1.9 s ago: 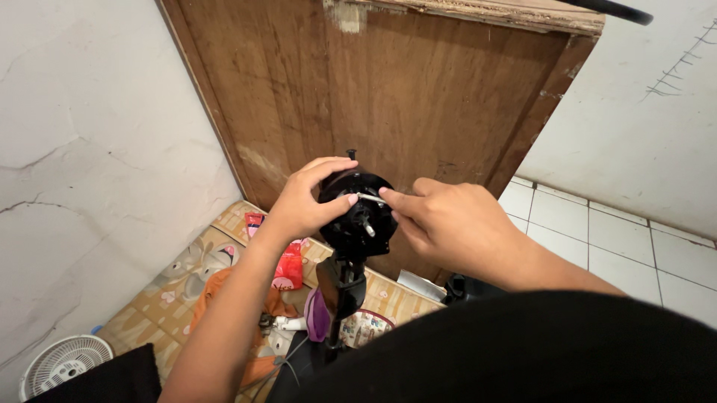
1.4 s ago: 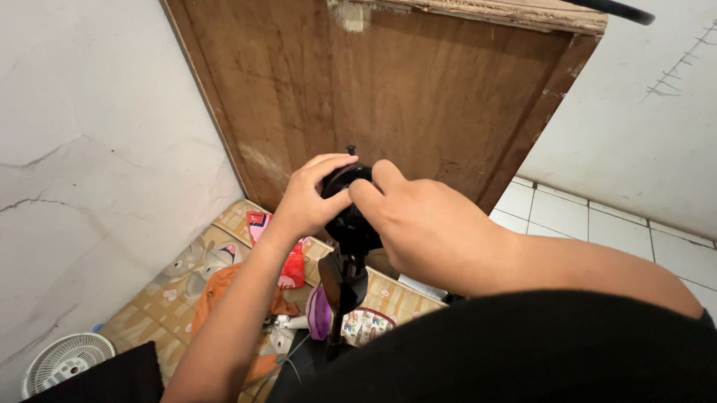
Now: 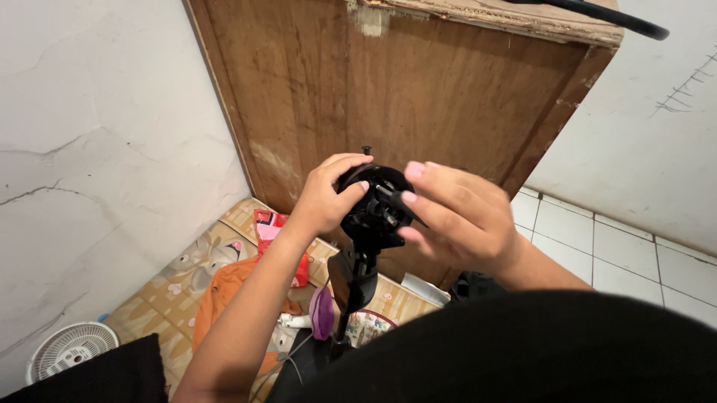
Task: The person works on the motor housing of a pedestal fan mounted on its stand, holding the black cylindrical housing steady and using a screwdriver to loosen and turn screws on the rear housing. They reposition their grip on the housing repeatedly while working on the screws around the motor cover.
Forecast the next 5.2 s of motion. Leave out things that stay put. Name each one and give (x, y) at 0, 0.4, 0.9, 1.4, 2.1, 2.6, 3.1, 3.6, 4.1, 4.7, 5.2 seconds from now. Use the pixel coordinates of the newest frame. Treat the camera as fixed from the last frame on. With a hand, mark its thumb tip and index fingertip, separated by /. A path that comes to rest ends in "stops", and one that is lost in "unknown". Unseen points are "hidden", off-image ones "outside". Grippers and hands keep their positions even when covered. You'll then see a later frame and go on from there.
black fan motor housing: (374, 206) (378, 207) (379, 208) (380, 210) (380, 211) (382, 211) (381, 214) (380, 231) (372, 237) (372, 237) (365, 243)
black-handled screwdriver: (399, 200) (402, 194) (403, 206) (411, 201) (408, 202) (406, 203) (398, 223) (400, 268) (397, 269) (402, 273) (457, 250)
left hand: (363, 186)/(368, 160) (365, 187)/(369, 160) (368, 190)/(370, 162) (369, 191)/(371, 164) (372, 194)/(373, 164) (372, 194)/(373, 164) (371, 198)/(372, 167) (365, 225)/(368, 186) (356, 239)/(361, 192) (364, 246)/(366, 230) (353, 252)/(355, 242)
right hand: (404, 220)/(412, 198) (409, 212)/(419, 189) (400, 229)/(405, 210) (424, 241)/(418, 205) (413, 231)/(403, 198) (411, 222)/(414, 200) (414, 264)/(413, 241) (392, 307)/(400, 303) (397, 308)/(402, 305) (394, 304)/(413, 288) (490, 285)/(494, 265)

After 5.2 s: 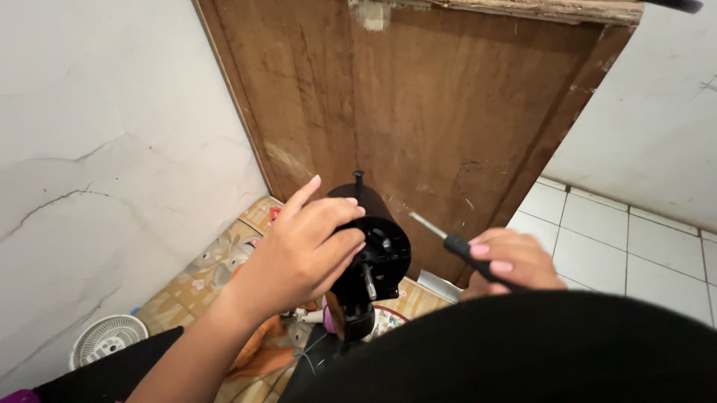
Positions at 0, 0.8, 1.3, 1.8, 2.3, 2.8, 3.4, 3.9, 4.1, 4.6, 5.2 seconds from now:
black fan motor housing: (367, 241) (348, 232) (340, 241) (326, 236) (321, 235) (324, 236) (337, 244) (359, 248) (359, 248) (364, 238) (362, 232)
black-handled screwdriver: (462, 247) (412, 201) (386, 219) (371, 213) (366, 212) (373, 213) (401, 221) (418, 231) (425, 236) (442, 247) (440, 231)
left hand: (355, 250)/(356, 240) (331, 236)/(332, 224) (323, 252)/(322, 239) (304, 246)/(306, 232) (303, 241)/(299, 226) (308, 240)/(305, 229) (293, 285)/(284, 286) (353, 350)/(345, 350) (366, 343)/(363, 338) (339, 247)/(348, 183) (339, 237)/(339, 181)
right hand: (495, 284)/(500, 263) (397, 201)/(390, 193) (372, 216)/(361, 210) (357, 207)/(348, 203) (352, 206)/(344, 202) (358, 205)/(350, 200) (386, 213)/(380, 204) (403, 274)/(410, 263) (406, 280)/(411, 272) (412, 228)/(417, 220) (412, 212)/(415, 205)

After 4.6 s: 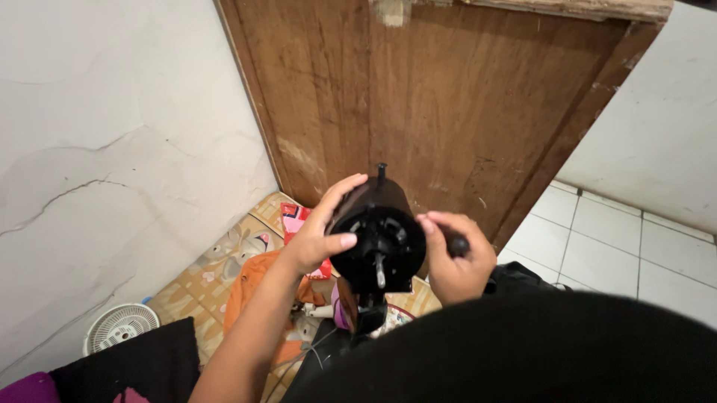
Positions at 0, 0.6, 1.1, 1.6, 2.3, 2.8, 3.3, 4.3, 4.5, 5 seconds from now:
black fan motor housing: (378, 232) (376, 227) (372, 224) (367, 226) (376, 223) (385, 218) (397, 215) (395, 231) (395, 234) (402, 243)
black-handled screwdriver: (456, 243) (454, 228) (449, 221) (441, 225) (427, 240) (425, 236) (447, 229) (455, 239) (463, 237) (480, 257)
left hand: (353, 241)/(363, 178) (353, 230)/(353, 176) (354, 226)/(349, 176) (345, 228)/(343, 177) (355, 230)/(350, 178) (373, 216)/(359, 172) (394, 218)/(374, 176) (365, 274)/(357, 197) (370, 280)/(353, 201) (378, 294)/(351, 207)
right hand: (426, 224)/(431, 216) (426, 208)/(429, 201) (422, 204)/(425, 197) (415, 207)/(419, 199) (388, 219)/(395, 208) (399, 218)/(394, 206) (420, 220)/(411, 209) (416, 240)/(414, 227) (422, 241)/(421, 228) (439, 248)/(441, 238)

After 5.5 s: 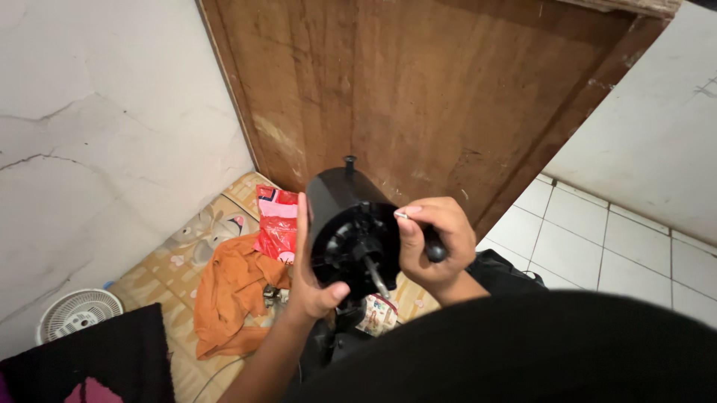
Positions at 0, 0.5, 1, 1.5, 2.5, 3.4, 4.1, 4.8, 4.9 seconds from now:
black fan motor housing: (354, 229) (322, 230) (323, 227) (329, 224) (341, 215) (352, 215) (353, 215) (346, 196) (345, 192)
black-handled screwdriver: (434, 247) (416, 233) (404, 218) (411, 215) (420, 207) (428, 203) (430, 202) (415, 177) (413, 171)
small silver screw: (400, 215) (387, 196) (373, 186) (378, 184) (386, 176) (395, 173) (395, 172) (384, 149) (381, 145)
left hand: (340, 290)/(301, 196) (307, 280)/(294, 216) (314, 277)/(277, 195) (321, 275)/(281, 190) (328, 262)/(294, 182) (332, 260)/(308, 179) (333, 258)/(307, 179) (329, 230)/(304, 165) (329, 225)/(304, 161)
right hand: (406, 216)/(416, 209) (389, 199)/(402, 192) (379, 189)/(385, 183) (384, 186)/(390, 181) (393, 178)/(398, 173) (400, 174)/(405, 170) (401, 174)/(407, 169) (388, 151)/(392, 146) (386, 146)/(390, 141)

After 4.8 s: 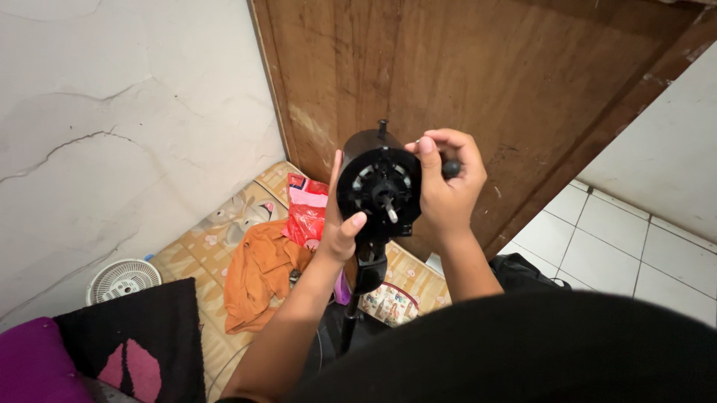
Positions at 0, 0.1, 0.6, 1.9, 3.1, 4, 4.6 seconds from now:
black-handled screwdriver: (449, 169) (448, 163) (438, 185) (459, 178) (489, 173) (497, 161) (495, 162)
left hand: (362, 216)/(339, 153) (361, 211)/(339, 149) (363, 210)/(341, 149) (369, 214)/(356, 150) (357, 219)/(340, 157) (366, 211)/(348, 151) (363, 211)/(348, 153)
right hand: (425, 142)/(429, 137) (422, 137)/(427, 132) (402, 165)/(407, 155) (431, 150)/(438, 144) (432, 205)/(425, 202) (435, 194)/(428, 190) (434, 196)/(426, 191)

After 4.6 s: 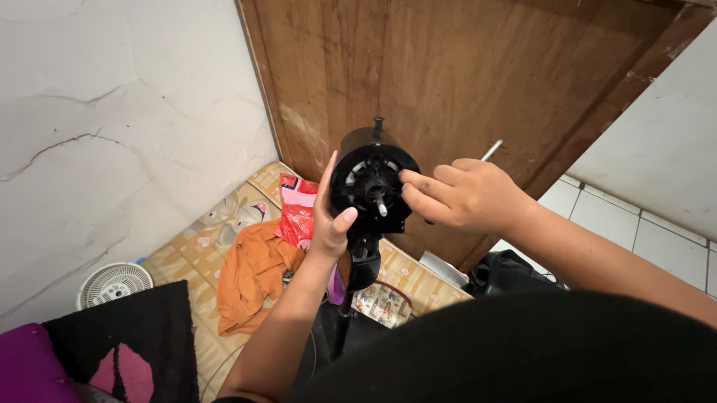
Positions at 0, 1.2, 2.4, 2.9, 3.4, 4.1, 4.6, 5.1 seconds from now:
black-handled screwdriver: (483, 160) (428, 186) (426, 188) (424, 183) (423, 181) (427, 178) stops
left hand: (353, 210)/(338, 152) (364, 209)/(346, 153) (367, 211)/(349, 154) stops
right hand: (423, 195)/(415, 190) (397, 174)/(393, 166) (396, 178)/(396, 168) (397, 178)/(395, 167) (396, 178)/(397, 168) (399, 183)/(398, 170) (397, 182)/(398, 170) (405, 180)/(396, 169)

